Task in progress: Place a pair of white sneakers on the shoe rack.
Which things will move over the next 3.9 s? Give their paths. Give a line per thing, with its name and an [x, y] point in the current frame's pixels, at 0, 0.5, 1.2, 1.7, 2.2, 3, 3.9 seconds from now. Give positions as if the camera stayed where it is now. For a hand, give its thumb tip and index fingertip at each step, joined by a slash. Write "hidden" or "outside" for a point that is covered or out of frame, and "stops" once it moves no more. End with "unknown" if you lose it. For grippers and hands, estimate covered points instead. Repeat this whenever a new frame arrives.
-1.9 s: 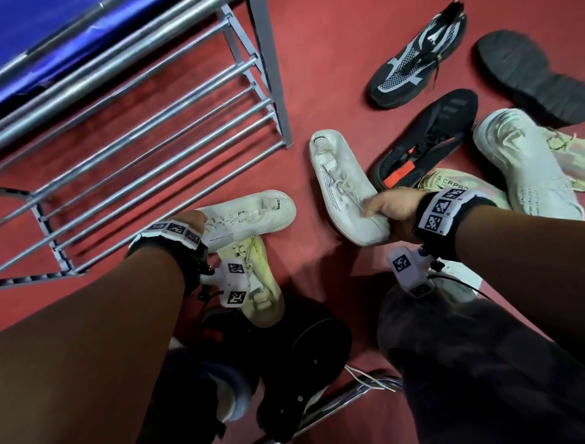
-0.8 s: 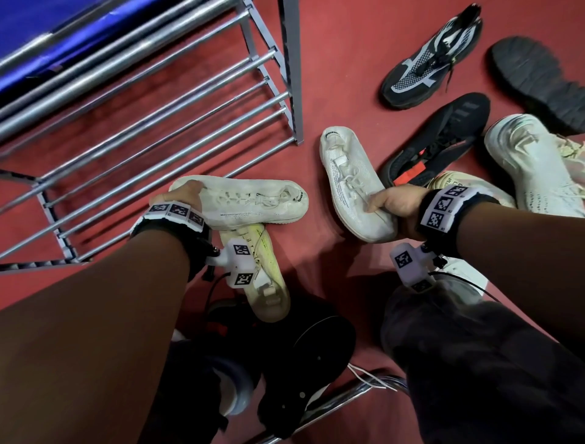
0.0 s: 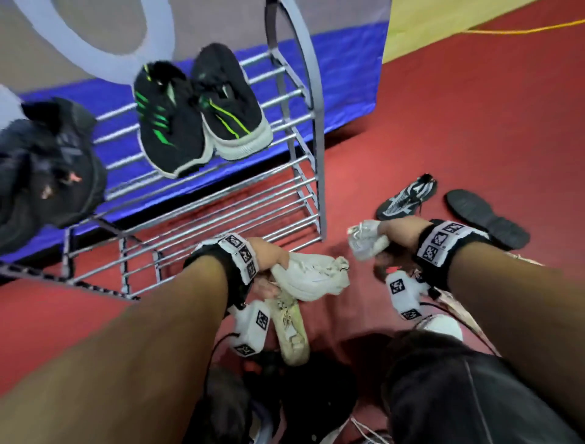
white sneaker: [309, 276] [182, 349] [34, 289] [51, 264] [53, 264] [52, 262] hidden
white sneaker: [367, 239] [305, 240] [92, 262] [107, 239] [111, 237] [115, 233] hidden
beige sneaker with lime accent: hidden hidden hidden [175, 196] hidden hidden outside
left hand: [284, 271]/[278, 278] [145, 325]/[139, 355] [68, 307]/[84, 314] [99, 288]/[109, 288] [97, 290]/[100, 285] [126, 301]/[111, 300] [482, 189]/[490, 199]
right hand: [378, 236]/[376, 244] [348, 197]/[339, 215] [160, 275]/[157, 260] [149, 260]/[165, 237] [159, 257]/[167, 229] [221, 230]/[221, 227] outside

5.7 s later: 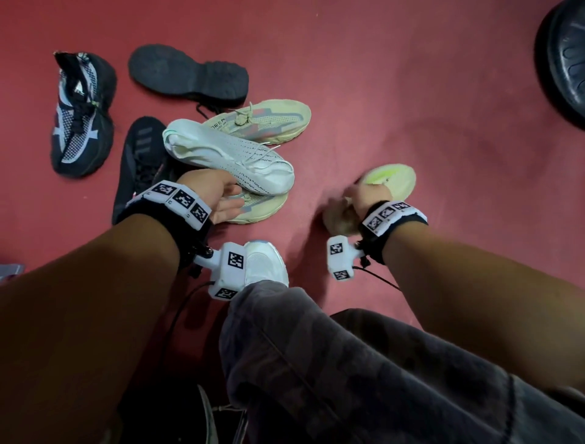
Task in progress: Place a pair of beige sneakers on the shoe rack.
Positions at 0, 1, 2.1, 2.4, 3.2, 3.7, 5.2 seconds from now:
beige sneaker with lime accent: [73, 422] [73, 422] [73, 422] [69, 414] [72, 407] [66, 407] hidden
left hand: [237, 179]/[240, 183] [122, 178]/[131, 166] outside/[3, 376] [3, 382]/[3, 373] [7, 393]/[2, 393] outside unknown
right hand: [345, 192]/[349, 191] [256, 142]/[256, 148] [49, 284]/[68, 270] [60, 293]/[70, 275] [72, 292]/[71, 275] [30, 295]/[46, 276] unknown

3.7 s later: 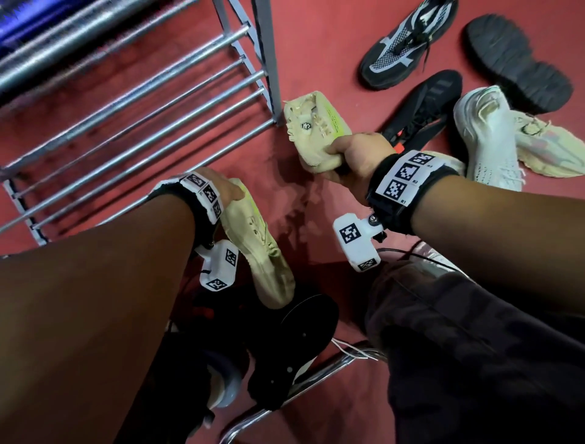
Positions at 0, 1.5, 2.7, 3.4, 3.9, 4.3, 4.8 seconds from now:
beige sneaker with lime accent: [256, 245] outside outside outside outside outside outside
right hand: [329, 152]/[332, 146] outside outside/[130, 10] outside outside outside [139, 16]/outside

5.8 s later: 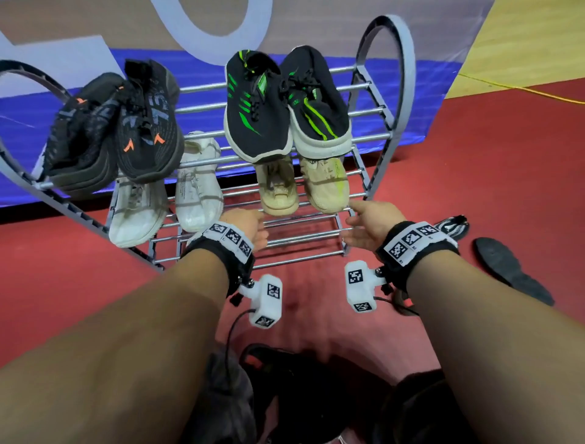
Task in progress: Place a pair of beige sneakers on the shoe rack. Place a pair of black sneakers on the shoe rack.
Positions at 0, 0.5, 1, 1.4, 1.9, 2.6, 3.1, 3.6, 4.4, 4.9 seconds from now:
black sneaker with red heel tab: [449, 277] [449, 277] [449, 277] [449, 277] [449, 277] [456, 259] [477, 246] [474, 244] [471, 244] [468, 243]
black patterned sneaker with thick sole: [512, 269] [512, 269] [512, 269] [512, 269] [512, 269] [508, 263] [503, 256] [489, 266] [498, 255] [483, 250]
left hand: [263, 216]/[266, 218] [446, 221]/[444, 230] [574, 242]/[564, 246] [465, 245]/[463, 248] [415, 275]/[420, 277] [436, 255]/[411, 253] [473, 227]/[463, 216] [466, 231]/[461, 218] [461, 230]/[458, 219] [456, 234]/[452, 221]
right hand: [347, 203]/[349, 209] outside outside outside/[576, 271] [539, 302]/[542, 306] [525, 285]/[522, 294] [515, 269]/[515, 277] [513, 271]/[503, 252] [529, 254]/[544, 238] [492, 248]/[510, 248]

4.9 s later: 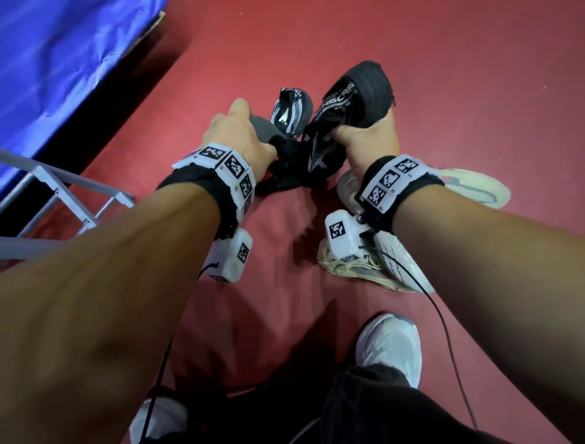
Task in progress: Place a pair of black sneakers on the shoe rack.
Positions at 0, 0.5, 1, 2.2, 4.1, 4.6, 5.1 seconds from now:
black sneaker with red heel tab: [279, 160] [216, 194] [257, 214] [276, 200] [239, 218] hidden hidden
black sneaker with red heel tab: [234, 409] [234, 409] [234, 409] [234, 409] outside hidden hidden
black patterned sneaker with thick sole: [343, 119] [266, 227] outside stops
left hand: [268, 145]/[251, 127] [184, 182]/[169, 174] [205, 240]/[199, 236] [210, 340]/[209, 344] outside unknown
right hand: [332, 129]/[358, 106] [327, 151]/[347, 135] [308, 168]/[323, 172] [306, 228]/[307, 221] [241, 210]/[244, 227] unknown

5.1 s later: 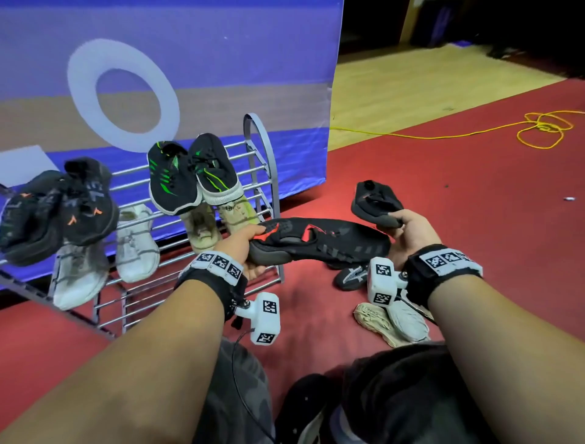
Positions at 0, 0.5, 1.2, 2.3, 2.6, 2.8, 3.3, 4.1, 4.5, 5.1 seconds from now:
black sneaker with red heel tab: [377, 203] [371, 217] [376, 202] [377, 242] [381, 255] [370, 264] [288, 287] [190, 288] [181, 287] [170, 288]
black sneaker with red heel tab: [320, 242] [328, 241] [328, 223] [329, 255] [334, 265] [318, 270] [214, 311] [122, 319] stops
left hand: [269, 226]/[267, 239] [282, 220]/[281, 226] [308, 208]/[306, 211] [335, 260]/[334, 262] [327, 262]/[327, 270] [312, 266]/[312, 278] [197, 311]/[201, 324] [108, 357]/[116, 331] [111, 340]/[107, 317] [118, 341]/[111, 334]
right hand: [383, 218]/[379, 217] [381, 233]/[385, 233] [387, 233]/[383, 226] [385, 248]/[385, 250] [388, 256]/[384, 259] [379, 262]/[376, 264] [305, 268]/[306, 271] [216, 297]/[212, 296] [200, 297]/[196, 294] [183, 298]/[177, 290]

